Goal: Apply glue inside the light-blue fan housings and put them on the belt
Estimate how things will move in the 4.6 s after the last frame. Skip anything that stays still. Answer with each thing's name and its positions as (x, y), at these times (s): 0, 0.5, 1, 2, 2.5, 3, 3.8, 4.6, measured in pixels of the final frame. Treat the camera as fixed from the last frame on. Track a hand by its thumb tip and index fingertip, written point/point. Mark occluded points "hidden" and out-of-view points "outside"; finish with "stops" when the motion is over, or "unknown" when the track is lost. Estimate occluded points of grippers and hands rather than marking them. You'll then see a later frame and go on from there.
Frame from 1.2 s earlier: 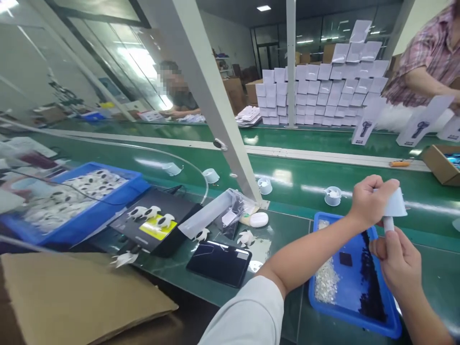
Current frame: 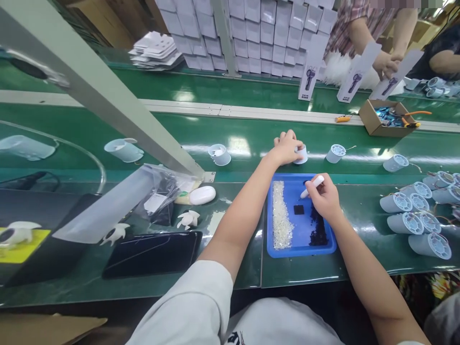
white pen-shaped tool: (313, 186) (328, 182) (323, 182) (342, 166) (327, 164) (326, 176) (330, 172) (315, 180)
light-blue fan housing: (328, 141) (348, 156) stops
light-blue fan housing: (300, 153) (293, 119) (292, 119) (321, 141) (326, 137) (340, 149) (355, 145) (329, 159)
left hand: (301, 158)/(300, 154) (296, 115)/(290, 116) (290, 109)/(285, 114) (322, 128)/(315, 138) (326, 129)/(316, 139) (326, 130)/(313, 146) (353, 145)/(333, 142) (279, 168)/(283, 150)
right hand: (305, 182)/(313, 186) (320, 175)/(328, 182) (314, 177)/(321, 184) (352, 168)/(345, 166) (329, 172)/(323, 168) (323, 179)/(312, 176) (326, 178)/(316, 171) (312, 182)/(316, 182)

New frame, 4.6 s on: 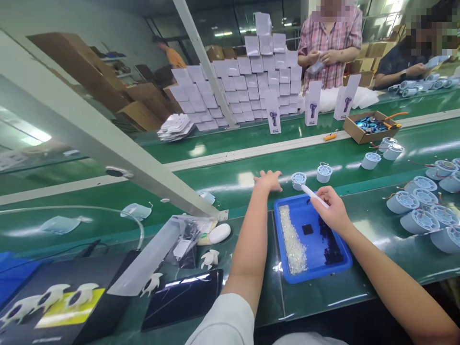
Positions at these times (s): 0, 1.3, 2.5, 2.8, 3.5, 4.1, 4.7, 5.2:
white pen-shaped tool: (314, 196) (317, 204) (325, 198) (325, 199) (319, 204) (320, 204) (314, 212) (327, 184)
light-blue fan housing: hidden (273, 176) (275, 157) (272, 155) (265, 150) (270, 152) (289, 161) (302, 169)
left hand: (282, 192)/(282, 175) (277, 177)/(275, 167) (279, 151)/(271, 146) (274, 147)/(268, 147) (262, 140)/(266, 137) (267, 136)/(271, 139) (287, 148)/(290, 151) (303, 160)/(302, 163)
right hand: (311, 199)/(316, 198) (310, 199)/(317, 206) (317, 193)/(324, 200) (318, 193)/(325, 199) (312, 198)/(319, 205) (312, 199)/(319, 206) (306, 208)/(314, 214) (326, 187)/(328, 183)

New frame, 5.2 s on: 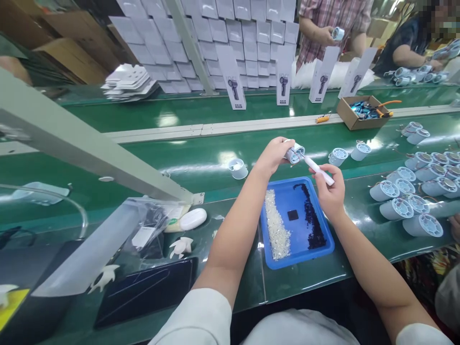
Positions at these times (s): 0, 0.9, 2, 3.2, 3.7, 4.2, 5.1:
white pen-shaped tool: (318, 171) (311, 172) (317, 167) (296, 194) (313, 186) (306, 190) (320, 171)
light-blue fan housing: (293, 151) (297, 148) hidden (308, 158) stops
light-blue fan housing: (238, 169) (238, 169) (238, 169) (265, 136) (264, 125) (260, 117) (293, 147)
right hand: (317, 174)/(319, 169) (309, 175)/(307, 172) (313, 173)/(307, 171) (289, 194)/(296, 199) (305, 182)/(313, 190) (298, 186)/(305, 193) (321, 173)/(318, 167)

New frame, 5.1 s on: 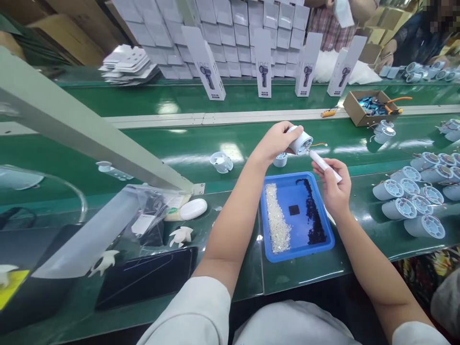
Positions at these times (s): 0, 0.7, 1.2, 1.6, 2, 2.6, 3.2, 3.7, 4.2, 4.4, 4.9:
white pen-shaped tool: (325, 167) (328, 168) (314, 171) (315, 176) (323, 168) (308, 168) (296, 186) (294, 185) (319, 183) (317, 185) (314, 185)
light-blue fan housing: (299, 140) (307, 143) (352, 135) (416, 131) (381, 125) (299, 121) (278, 157) (284, 157) stops
light-blue fan housing: (221, 162) (221, 162) (221, 162) (221, 162) (221, 162) (221, 162) (221, 162) (259, 159) (259, 116) (259, 109) (261, 109)
left hand: (302, 127)/(298, 135) (313, 131)/(303, 138) (312, 122)/(299, 143) (316, 123)/(300, 146) (329, 131)/(317, 138) (303, 131)/(288, 125) (285, 151)/(278, 149) (271, 160)/(270, 152) (267, 113)/(257, 100) (257, 100)/(251, 97) (253, 95)/(259, 95)
right hand: (326, 168)/(323, 162) (331, 170)/(325, 161) (312, 176)/(302, 172) (319, 179)/(300, 174) (324, 172)/(307, 171) (310, 173)/(307, 170) (296, 182)/(295, 184) (292, 183)/(292, 184) (314, 177)/(317, 186) (310, 179)/(314, 187) (309, 179)/(312, 187)

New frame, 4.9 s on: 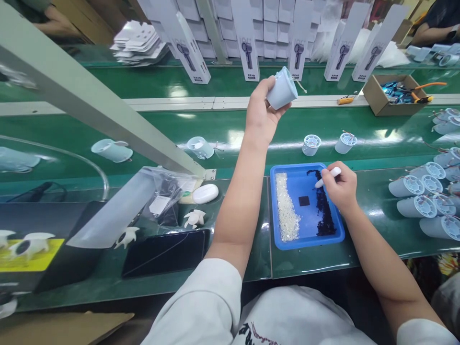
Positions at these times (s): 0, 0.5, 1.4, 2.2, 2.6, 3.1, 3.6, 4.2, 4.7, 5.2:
white pen-shaped tool: (328, 177) (322, 183) (332, 174) (313, 186) (349, 158) (346, 159) (328, 159) (339, 157) (330, 157) (308, 182)
light-blue fan housing: (282, 89) (285, 96) (288, 102) (285, 94) (340, 105) (355, 117) (390, 112) (368, 119) (336, 111) (292, 146)
left hand: (270, 75)/(275, 76) (275, 81)/(280, 81) (281, 87)/(284, 89) (282, 81)/(289, 86) (318, 110)/(312, 118) (331, 122)/(324, 127) (329, 110)/(315, 133) (344, 124)/(332, 131) (338, 114)/(318, 117) (306, 140)/(304, 132)
right hand: (323, 170)/(326, 179) (315, 177)/(320, 186) (323, 165)/(332, 179) (306, 179)/(313, 187) (352, 159)/(352, 157) (350, 159)/(349, 157) (325, 166)/(317, 166) (340, 161)/(324, 163) (328, 163)/(325, 159) (304, 177)/(305, 180)

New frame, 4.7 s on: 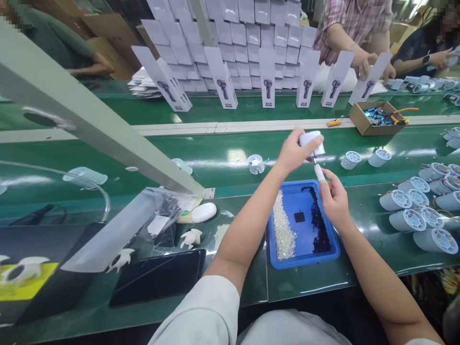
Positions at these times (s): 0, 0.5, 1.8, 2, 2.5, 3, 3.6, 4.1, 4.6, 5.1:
white pen-shaped tool: (320, 174) (301, 198) (306, 194) (308, 194) (310, 195) (315, 191) (313, 196) (311, 198) (303, 223) (315, 203)
light-blue fan housing: (312, 144) (284, 167) (291, 166) stops
light-blue fan housing: (255, 164) (255, 164) (265, 145) (264, 146) (266, 138) (286, 144) (283, 152) (283, 152) (279, 155) (272, 157)
left hand: (323, 138)/(307, 140) (299, 159)/(297, 151) (275, 146)/(275, 134) (279, 144)/(275, 128) (275, 115)/(282, 120) (292, 130)/(294, 134) (297, 131)/(297, 140) (296, 133)/(298, 138) (298, 135)/(295, 139) (296, 133)/(291, 138)
right hand: (319, 180)/(316, 176) (297, 193)/(298, 197) (301, 190)/(305, 195) (302, 191)/(306, 197) (302, 191)/(307, 198) (313, 189)/(314, 189) (306, 188)/(311, 196) (303, 192)/(314, 201) (294, 218)/(308, 228) (306, 195)/(322, 211)

